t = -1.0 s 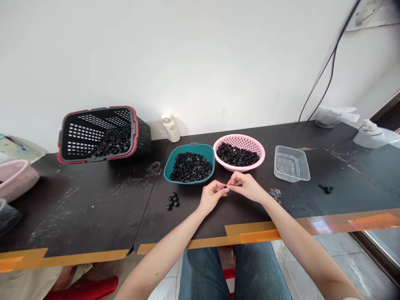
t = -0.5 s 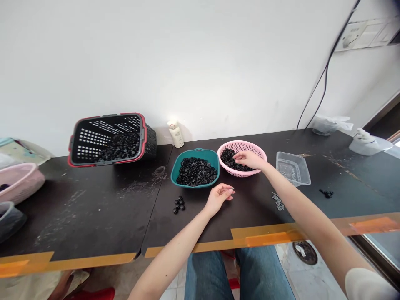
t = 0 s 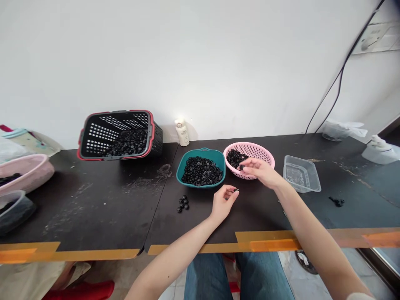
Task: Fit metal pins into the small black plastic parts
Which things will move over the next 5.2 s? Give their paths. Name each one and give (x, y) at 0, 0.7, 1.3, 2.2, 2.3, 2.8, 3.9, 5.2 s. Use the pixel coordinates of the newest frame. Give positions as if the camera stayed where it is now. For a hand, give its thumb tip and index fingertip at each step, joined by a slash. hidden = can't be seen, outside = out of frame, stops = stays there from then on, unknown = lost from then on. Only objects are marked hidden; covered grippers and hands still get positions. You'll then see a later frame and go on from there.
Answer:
small black plastic base: (237, 190) (229, 187) (231, 188) stops
round black plastic cap: (241, 167) (237, 183) (235, 186) (234, 189) stops
right hand: (243, 169)/(239, 165) (239, 182)/(235, 182) (237, 184)/(238, 187) (236, 186)/(238, 189) (236, 186)/(236, 188) (236, 186)/(235, 187) (238, 189)/(235, 186) (238, 190)/(240, 191)

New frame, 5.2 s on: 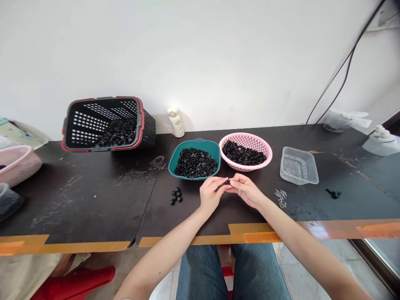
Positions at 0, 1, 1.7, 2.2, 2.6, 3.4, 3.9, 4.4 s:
small black plastic base: (227, 182) (228, 186) (228, 181) (226, 183) (226, 183) (225, 183) (226, 184) (215, 193)
round black plastic cap: (228, 182) (228, 186) (228, 181) (226, 183) (226, 182) (226, 183) (226, 184) (215, 192)
left hand: (228, 186)/(228, 179) (230, 190)/(231, 183) (229, 185)/(230, 178) (230, 187)/(228, 178) (229, 186)/(229, 179) (228, 186)/(228, 180) (229, 187)/(228, 181) (215, 196)/(215, 190)
right hand: (232, 183)/(234, 183) (232, 187)/(241, 185) (231, 182)/(233, 180) (231, 183)/(226, 184) (230, 182)/(225, 184) (230, 183)/(225, 184) (230, 184)/(226, 184) (225, 189)/(221, 189)

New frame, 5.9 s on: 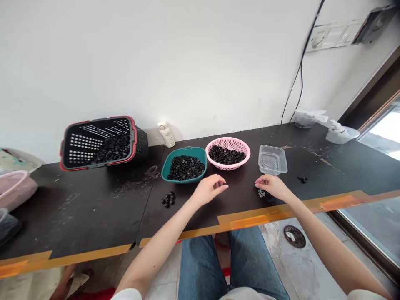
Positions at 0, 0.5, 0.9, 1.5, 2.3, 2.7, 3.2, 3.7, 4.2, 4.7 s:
small black plastic base: (226, 184) (218, 179) (220, 181) (220, 182) (221, 182) (217, 180) stops
thin metal pin: hidden hidden hidden (256, 188) (229, 176) (219, 175) stops
left hand: (225, 185)/(224, 183) (218, 182)/(220, 178) (220, 184)/(221, 181) (220, 184)/(222, 185) (222, 184)/(222, 180) (219, 181)/(215, 181) (221, 183)/(215, 180) (221, 184)/(217, 179) (220, 183)/(218, 181) (217, 178)/(217, 179)
right hand: (257, 185)/(257, 184) (256, 188)/(257, 188) (260, 188)/(260, 188) (257, 189)/(258, 189) (231, 176)/(228, 175) (220, 176)/(219, 174) (221, 180)/(222, 179) (222, 180)/(226, 182) (223, 180)/(223, 180) (224, 172)/(223, 169)

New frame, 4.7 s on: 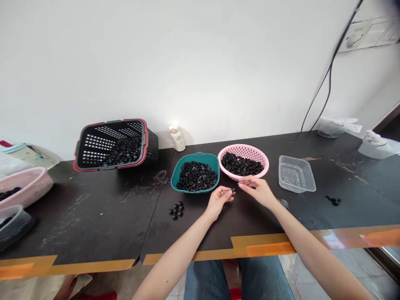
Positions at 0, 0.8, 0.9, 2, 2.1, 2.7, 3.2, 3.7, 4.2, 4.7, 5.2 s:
round black plastic cap: hidden hidden (230, 165) (233, 187) (233, 189) (233, 189) stops
right hand: (241, 184)/(239, 180) (234, 168)/(231, 168) (233, 169)/(230, 167) (234, 194)/(231, 185) (234, 195)/(231, 184) (234, 195)/(232, 187) (235, 195)/(232, 187) (235, 195)/(234, 185) (234, 196)/(233, 188) (234, 196)/(233, 188) (234, 193)/(230, 188)

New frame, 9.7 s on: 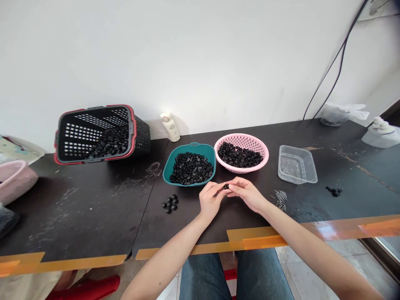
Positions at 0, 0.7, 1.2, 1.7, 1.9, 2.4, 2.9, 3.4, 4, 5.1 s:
small black plastic base: (226, 187) (226, 187) (229, 191) (227, 190) (227, 188) (218, 199) (209, 210) (170, 197) hidden hidden
round black plastic cap: (226, 187) (227, 187) (229, 191) (228, 190) (228, 188) (218, 199) (209, 210) (170, 197) hidden hidden
left hand: (227, 190)/(226, 183) (227, 191)/(227, 184) (229, 194)/(229, 186) (229, 194)/(229, 187) (229, 192)/(229, 184) (231, 199)/(231, 192) (209, 212)/(209, 207) (168, 197)/(167, 190) (178, 171)/(176, 172) (230, 192)/(229, 185)
right hand: (231, 187)/(230, 186) (231, 189)/(231, 187) (232, 192)/(234, 186) (230, 191)/(240, 189) (231, 189)/(235, 185) (230, 196)/(238, 190) (219, 210)/(221, 203) (222, 202)/(222, 198) (225, 197)/(226, 195) (232, 188)/(231, 187)

